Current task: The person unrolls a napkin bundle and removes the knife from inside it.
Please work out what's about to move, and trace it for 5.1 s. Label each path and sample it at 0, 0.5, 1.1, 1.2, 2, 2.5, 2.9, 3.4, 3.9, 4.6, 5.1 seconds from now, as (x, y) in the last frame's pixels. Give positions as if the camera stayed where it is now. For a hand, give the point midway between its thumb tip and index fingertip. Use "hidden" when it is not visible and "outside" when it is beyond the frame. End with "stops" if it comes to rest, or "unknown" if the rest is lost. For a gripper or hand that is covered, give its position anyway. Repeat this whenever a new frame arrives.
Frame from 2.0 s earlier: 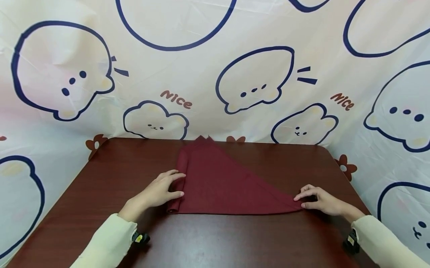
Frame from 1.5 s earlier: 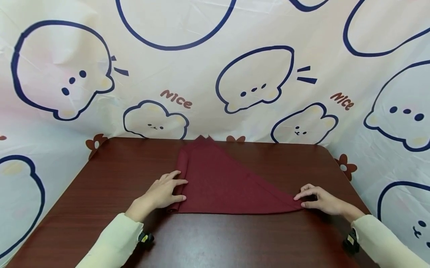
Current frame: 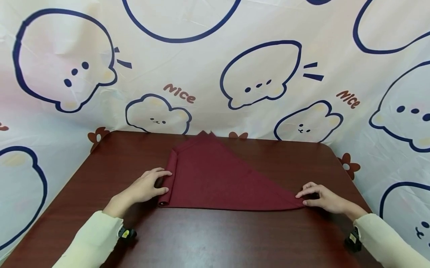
copper-colored table knife: hidden hidden hidden hidden (162, 175) (154, 175) (155, 175) (154, 176) (147, 175) stops
left hand: (166, 182) (163, 182) (171, 182) (172, 184) (161, 183) (149, 182) (153, 181) (152, 186) (142, 183) (147, 187) (142, 187)

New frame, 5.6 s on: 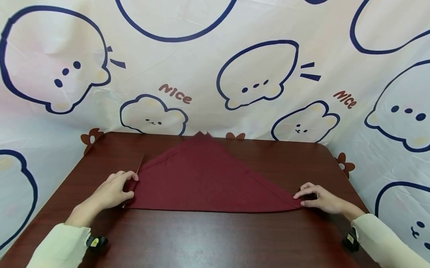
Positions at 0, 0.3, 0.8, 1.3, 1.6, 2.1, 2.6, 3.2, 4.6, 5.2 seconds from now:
copper-colored table knife: (134, 179) (132, 178) (132, 178) (132, 178) (132, 178) (129, 178) (125, 178) (124, 178) (114, 179) (112, 179)
left hand: (131, 187) (126, 187) (125, 188) (126, 188) (132, 188) (127, 188) (117, 187) (121, 188) (110, 188) (104, 189)

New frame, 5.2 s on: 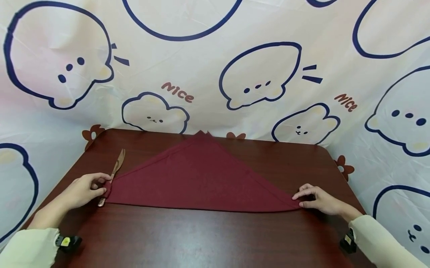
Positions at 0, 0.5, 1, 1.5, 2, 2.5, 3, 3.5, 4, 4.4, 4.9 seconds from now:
copper-colored table knife: (113, 176) (113, 175) (113, 176) (111, 175) (109, 176) (108, 177) (103, 176) stops
left hand: (105, 185) (110, 187) (110, 187) (107, 187) (104, 187) (101, 186) (95, 186) (91, 187) (98, 186) (87, 190) (91, 189)

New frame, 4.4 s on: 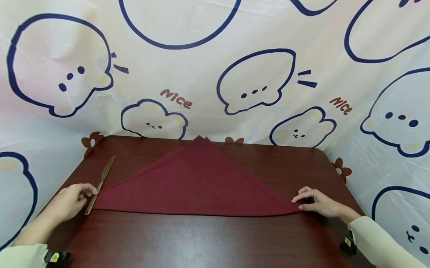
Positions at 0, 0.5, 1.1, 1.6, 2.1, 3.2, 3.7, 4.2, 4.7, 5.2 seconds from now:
copper-colored table knife: (101, 184) (101, 183) (101, 184) (103, 182) (104, 183) (106, 179) (112, 177) (126, 173) (141, 170) (162, 169)
left hand: (86, 196) (90, 195) (89, 197) (90, 197) (92, 196) (96, 193) (106, 190) (121, 187) (137, 182) (157, 179)

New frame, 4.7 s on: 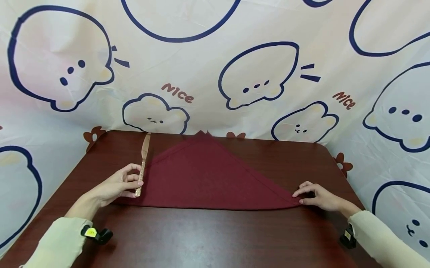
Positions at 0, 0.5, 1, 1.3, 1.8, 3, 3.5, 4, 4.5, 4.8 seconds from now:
copper-colored table knife: (143, 165) (164, 164) (178, 164) (185, 162) (199, 161) (239, 158) (244, 157) (251, 159) (261, 162) (265, 162)
left hand: (139, 177) (159, 174) (174, 175) (180, 173) (195, 171) (237, 165) (242, 164) (249, 165) (259, 168) (263, 169)

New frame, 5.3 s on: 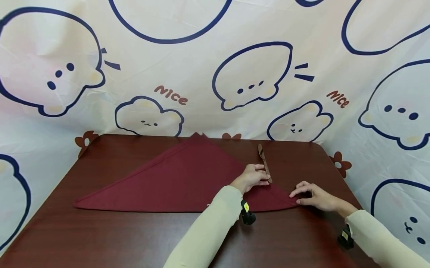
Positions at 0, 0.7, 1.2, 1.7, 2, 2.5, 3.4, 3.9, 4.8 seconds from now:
left hand: (264, 171) (266, 172) (268, 174) (268, 174) (267, 173) (269, 177) (270, 174) (265, 177) (245, 179)

